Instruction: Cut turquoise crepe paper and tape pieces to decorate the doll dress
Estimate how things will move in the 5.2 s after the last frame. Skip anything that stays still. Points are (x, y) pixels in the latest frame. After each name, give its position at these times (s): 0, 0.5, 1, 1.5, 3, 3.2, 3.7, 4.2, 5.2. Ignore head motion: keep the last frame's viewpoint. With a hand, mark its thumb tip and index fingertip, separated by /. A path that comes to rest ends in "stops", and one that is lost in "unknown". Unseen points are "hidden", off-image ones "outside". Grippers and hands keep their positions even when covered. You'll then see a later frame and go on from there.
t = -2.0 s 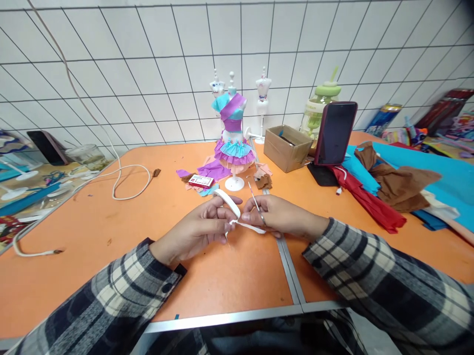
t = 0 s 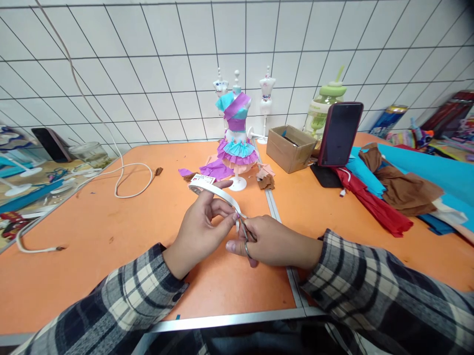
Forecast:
white tape roll: (212, 191) (214, 191) (216, 193) (210, 187) (225, 195) (214, 189) (217, 190) (217, 189) (215, 186)
small metal scissors: (245, 233) (247, 234) (250, 231) (257, 230) (256, 207) (268, 201) (254, 235) (251, 231) (249, 225)
left hand: (241, 214)/(231, 184) (240, 215)/(232, 183) (235, 215)/(234, 186) (234, 207)/(232, 185) (238, 211)/(233, 200) (229, 202)/(222, 191) (232, 205)/(227, 191) (235, 211)/(226, 192) (243, 216)/(230, 193)
right hand: (228, 247)/(246, 249) (229, 248)/(248, 246) (237, 256)/(249, 241) (242, 247)/(258, 258) (240, 219)/(239, 218) (241, 214)/(242, 212) (236, 256)/(245, 261) (233, 248)/(245, 258) (231, 239)/(247, 243)

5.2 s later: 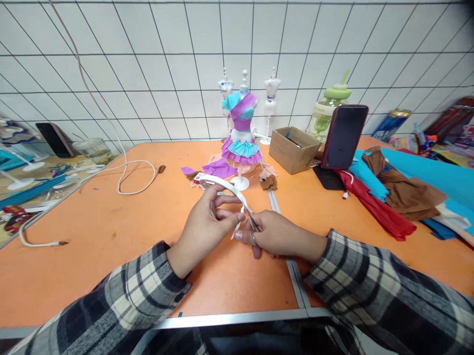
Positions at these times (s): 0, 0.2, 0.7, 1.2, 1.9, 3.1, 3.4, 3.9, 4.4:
white tape roll: (219, 184) (219, 184) (218, 187) (192, 176) (217, 186) (207, 186) (208, 186) stops
small metal scissors: (252, 225) (253, 224) (250, 226) (252, 235) (263, 200) (251, 229) stops
left hand: (247, 215)/(233, 192) (248, 215)/(234, 191) (239, 200)/(233, 193) (214, 183)/(208, 176) (243, 211)/(233, 192) (242, 212)/(230, 186) (244, 215)/(233, 187) (245, 218)/(236, 184) (245, 217)/(236, 184)
right hand: (233, 238)/(249, 242) (234, 236)/(249, 243) (235, 242)/(245, 247) (232, 242)/(242, 260) (249, 211)/(245, 198) (241, 249)/(259, 251) (242, 251)/(264, 261) (236, 246)/(254, 253) (234, 245)/(250, 250)

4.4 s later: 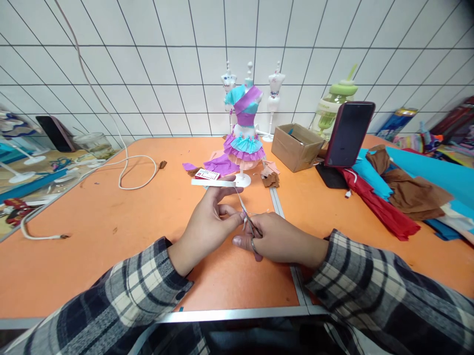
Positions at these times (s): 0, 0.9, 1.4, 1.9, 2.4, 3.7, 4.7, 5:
white tape roll: (213, 183) (212, 183) (208, 179) (202, 174) (218, 182) (217, 184) (221, 185) (221, 185)
small metal scissors: (251, 227) (250, 222) (249, 227) (296, 203) (268, 200) (253, 228) stops
left hand: (247, 214)/(238, 180) (248, 211)/(236, 185) (237, 190)/(235, 183) (213, 173)/(218, 172) (243, 202)/(240, 189) (241, 203)/(234, 182) (246, 208)/(238, 184) (246, 208)/(238, 183)
right hand: (236, 242)/(252, 247) (237, 238)/(249, 246) (232, 243)/(249, 249) (255, 212)/(259, 212) (250, 210)/(248, 207) (235, 248)/(249, 253) (235, 244)/(252, 245) (234, 243)/(249, 246)

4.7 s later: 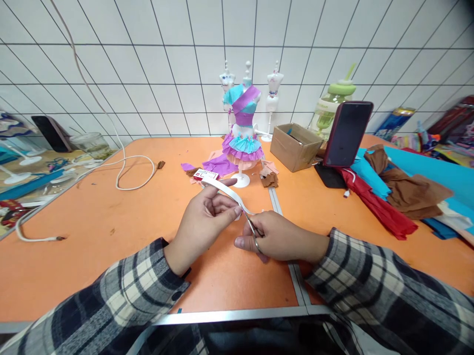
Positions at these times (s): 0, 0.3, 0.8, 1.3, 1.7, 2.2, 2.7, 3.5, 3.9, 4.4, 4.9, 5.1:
white tape roll: (219, 185) (220, 186) (220, 186) (206, 173) (217, 181) (222, 186) (224, 185) (222, 186) (222, 184) (218, 181) (221, 179) (220, 176)
small metal scissors: (253, 229) (252, 229) (253, 226) (253, 237) (274, 198) (264, 203) (265, 203) (264, 200) (263, 199) (276, 189) (255, 231) (255, 231)
left hand: (245, 208)/(237, 184) (244, 208)/(237, 183) (241, 200)/(239, 183) (217, 180)/(222, 179) (231, 187)/(233, 189) (243, 204)/(239, 190) (242, 205)/(237, 185) (243, 205)/(237, 187) (243, 207)/(236, 187) (236, 197)/(228, 181) (242, 204)/(231, 180) (244, 206)/(234, 180)
right hand: (233, 245)/(251, 246) (233, 244)/(248, 247) (235, 242)/(249, 246) (237, 244)/(252, 277) (249, 206)/(249, 194) (242, 216)/(245, 212) (243, 216)/(246, 211) (245, 212)/(243, 209) (246, 213)/(245, 207) (257, 197)/(260, 186) (237, 248)/(253, 255) (235, 246)/(254, 256)

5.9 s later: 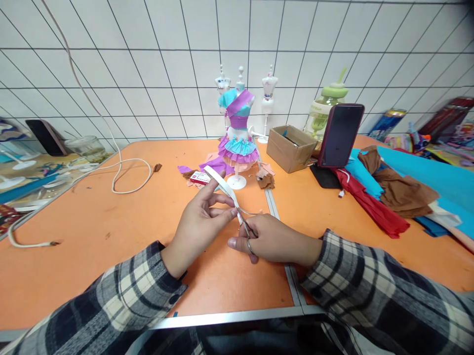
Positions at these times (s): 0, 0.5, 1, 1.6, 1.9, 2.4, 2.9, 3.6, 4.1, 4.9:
white tape roll: (219, 181) (221, 181) (222, 183) (222, 184) (222, 184) (221, 184) (196, 175) (211, 182) (210, 182) (202, 181)
small metal scissors: (247, 230) (245, 227) (245, 225) (245, 225) (246, 223) (246, 228) (254, 237) (261, 206) (263, 207) (249, 232)
left hand: (240, 210)/(224, 175) (242, 211)/(224, 174) (243, 212)/(227, 178) (243, 213)/(226, 177) (243, 212)/(224, 177) (232, 197)/(231, 183) (206, 178)/(208, 179) (242, 209)/(231, 191) (240, 207)/(222, 174) (234, 205)/(216, 170)
right hand: (229, 247)/(246, 250) (229, 241)/(244, 242) (229, 242)/(248, 241) (229, 241)/(244, 242) (234, 239)/(246, 243) (230, 246)/(246, 252) (236, 259)/(254, 271) (242, 215)/(241, 214) (242, 216)/(243, 216) (239, 250)/(249, 246)

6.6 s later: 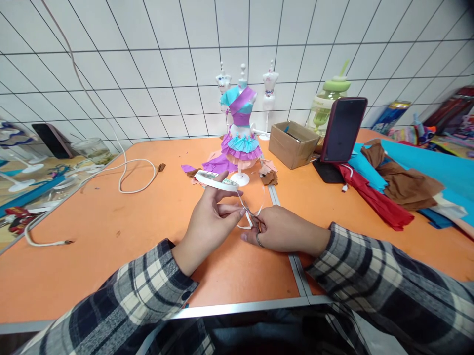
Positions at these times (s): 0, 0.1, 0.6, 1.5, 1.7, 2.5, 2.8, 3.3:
white tape roll: (216, 181) (216, 181) (216, 182) (215, 182) (214, 182) (204, 171) (220, 178) (219, 188)
small metal scissors: (253, 220) (253, 220) (252, 219) (251, 216) (250, 214) (282, 199) (266, 200) (267, 201)
left hand: (246, 210)/(227, 172) (245, 211)/(226, 171) (248, 212)/(226, 169) (248, 211)/(227, 170) (247, 204)/(233, 172) (215, 177)/(221, 176) (234, 190)/(238, 189) (245, 203)/(238, 188)
right hand: (244, 236)/(264, 236) (245, 237)/(264, 237) (241, 235)/(259, 238) (238, 235)/(260, 247) (238, 233)/(262, 247) (251, 205)/(251, 200) (248, 206)/(248, 203) (247, 209)/(246, 207)

